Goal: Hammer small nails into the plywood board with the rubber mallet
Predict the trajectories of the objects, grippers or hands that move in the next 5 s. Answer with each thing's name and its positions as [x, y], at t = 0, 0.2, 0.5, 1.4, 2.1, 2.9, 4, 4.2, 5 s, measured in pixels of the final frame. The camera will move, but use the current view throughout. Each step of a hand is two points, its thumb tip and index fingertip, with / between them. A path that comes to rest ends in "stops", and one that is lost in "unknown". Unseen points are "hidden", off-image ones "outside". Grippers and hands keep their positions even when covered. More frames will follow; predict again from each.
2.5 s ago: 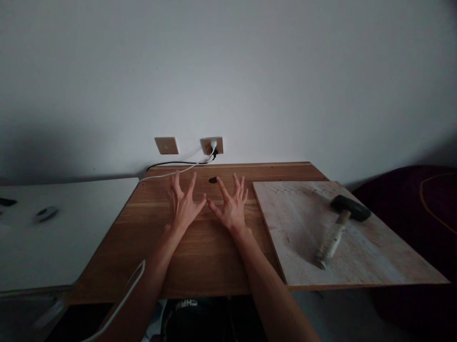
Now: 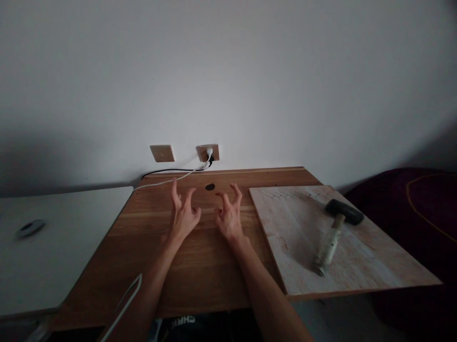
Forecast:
pale plywood board: [326, 237] [326, 237] [326, 237] [309, 234] [286, 240] [226, 261] [230, 262] [228, 251] [228, 251]
left hand: [197, 206]/[197, 191] [198, 204]/[197, 187] [199, 201]/[200, 199] [306, 246]/[295, 222] [274, 254]/[269, 229] [198, 280]/[207, 253] [205, 258]/[207, 234] [216, 230]/[211, 212] [235, 207]/[236, 197]
right hand: [219, 205]/[215, 195] [219, 204]/[222, 184] [225, 223]/[223, 201] [358, 254]/[355, 235] [332, 257]/[333, 239] [272, 292]/[279, 261] [287, 252]/[285, 229] [269, 215]/[266, 201] [246, 193]/[246, 187]

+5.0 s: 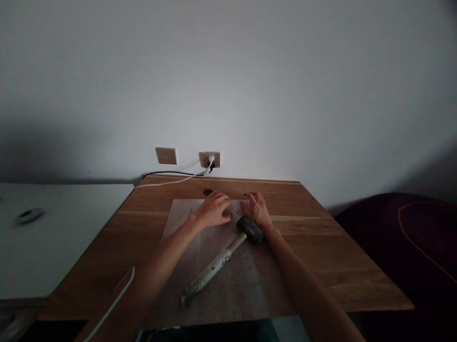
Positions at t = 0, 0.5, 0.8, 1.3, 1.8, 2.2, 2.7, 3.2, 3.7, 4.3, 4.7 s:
left hand: [230, 214]/[232, 205] [238, 211]/[241, 212] [239, 212]/[242, 212] [238, 212]/[244, 210] [238, 211]/[241, 211] [238, 211]/[242, 212] [236, 210]/[241, 212] [238, 209]/[238, 211] [239, 211]/[244, 211] [235, 213]/[237, 211] [228, 209]/[232, 213]
right hand: [242, 202]/[243, 196] [243, 205]/[243, 198] [245, 207]/[245, 200] [245, 206]/[243, 201] [241, 204]/[244, 190] [244, 204]/[246, 194] [246, 202]/[247, 204] [244, 207]/[246, 210] [244, 207]/[249, 213] [243, 207]/[243, 208] [246, 203]/[245, 207]

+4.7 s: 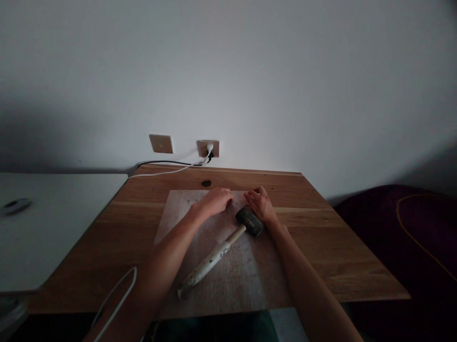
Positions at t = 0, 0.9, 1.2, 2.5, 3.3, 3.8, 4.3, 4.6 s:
left hand: [227, 200]/[231, 205] [215, 200]/[220, 203] [219, 200]/[220, 203] [216, 204]/[219, 200] [213, 200]/[210, 202] [226, 199]/[219, 205] [203, 201]/[208, 202] [205, 202]/[207, 202]

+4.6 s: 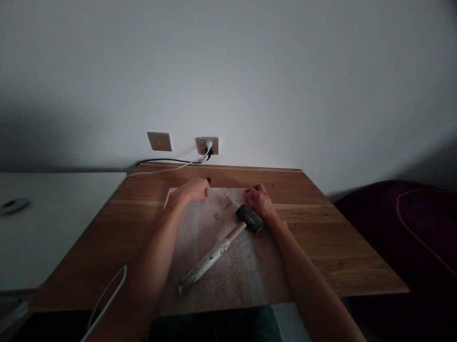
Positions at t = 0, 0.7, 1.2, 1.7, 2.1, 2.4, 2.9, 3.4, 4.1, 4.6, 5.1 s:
black rubber mallet with pale handle: [228, 240] [228, 240] [228, 240] [228, 240] [228, 240] [228, 240] [228, 240] [228, 240] [226, 241] [235, 253] [270, 264]
left hand: [205, 200]/[207, 199] [212, 195]/[207, 197] [199, 201]/[204, 197] [194, 199]/[199, 199] [199, 195]/[202, 196] [215, 199]/[214, 198] [184, 200]/[191, 202] [205, 198]/[207, 201] [229, 219]/[232, 200] [235, 224]/[239, 205] [248, 223]/[250, 207]
right hand: [246, 193]/[243, 193] [245, 194]/[243, 194] [246, 194]/[243, 194] [245, 194]/[243, 194] [245, 194]/[243, 194] [246, 194]/[244, 194] [246, 194]/[243, 192] [246, 194]/[243, 193] [252, 213]/[248, 209] [232, 237]/[232, 241] [267, 248]/[265, 250]

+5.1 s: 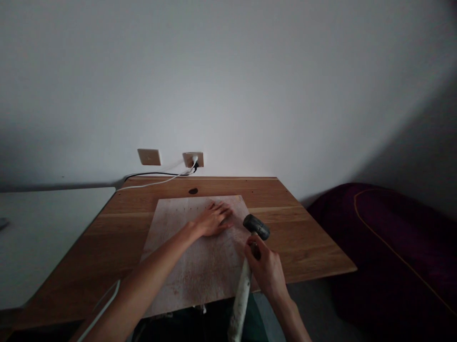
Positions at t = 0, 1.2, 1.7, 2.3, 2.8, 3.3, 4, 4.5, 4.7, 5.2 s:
pale plywood board: [200, 247] [201, 248] [161, 251] [125, 259] [129, 257] [158, 255] [197, 256] stops
black rubber mallet with pale handle: [249, 258] [221, 245] [221, 245] [221, 245] [144, 254] [174, 253] [212, 251] [181, 226] [173, 226] [180, 228]
small metal nail: hidden hidden hidden hidden hidden hidden hidden [212, 226] [220, 219] [220, 213]
left hand: [232, 226]/[234, 212] [171, 275]/[177, 262] [117, 278]/[123, 267] [100, 289]/[105, 268] [132, 280]/[137, 263] [163, 276]/[167, 259] [203, 270]/[207, 268] [178, 243]/[177, 239] [173, 241]/[172, 238] [176, 243]/[176, 239]

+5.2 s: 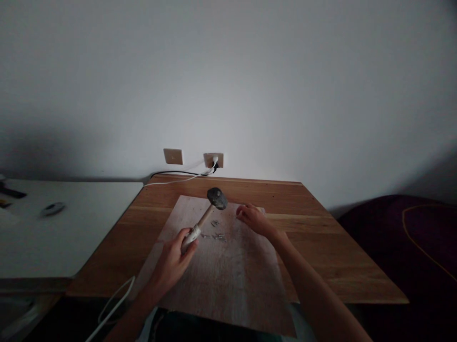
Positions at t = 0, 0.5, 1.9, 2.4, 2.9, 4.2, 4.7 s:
black rubber mallet with pale handle: [199, 225] [198, 224] [195, 222] [197, 225] [209, 220] [222, 215] [222, 216]
small metal nail: [237, 215] [254, 208] [246, 213] [242, 205] [242, 205] hidden hidden
left hand: [196, 240]/[195, 235] [195, 241]/[194, 238] [192, 238]/[191, 236] [195, 242]/[195, 240] [206, 235]/[205, 236] [217, 225]/[219, 219] [216, 227]/[219, 219]
right hand: [239, 216]/[236, 215] [253, 208]/[252, 208] [248, 216]/[244, 212] [244, 212]/[241, 204] [244, 213]/[241, 203] [243, 213]/[242, 199] [243, 213]/[243, 198]

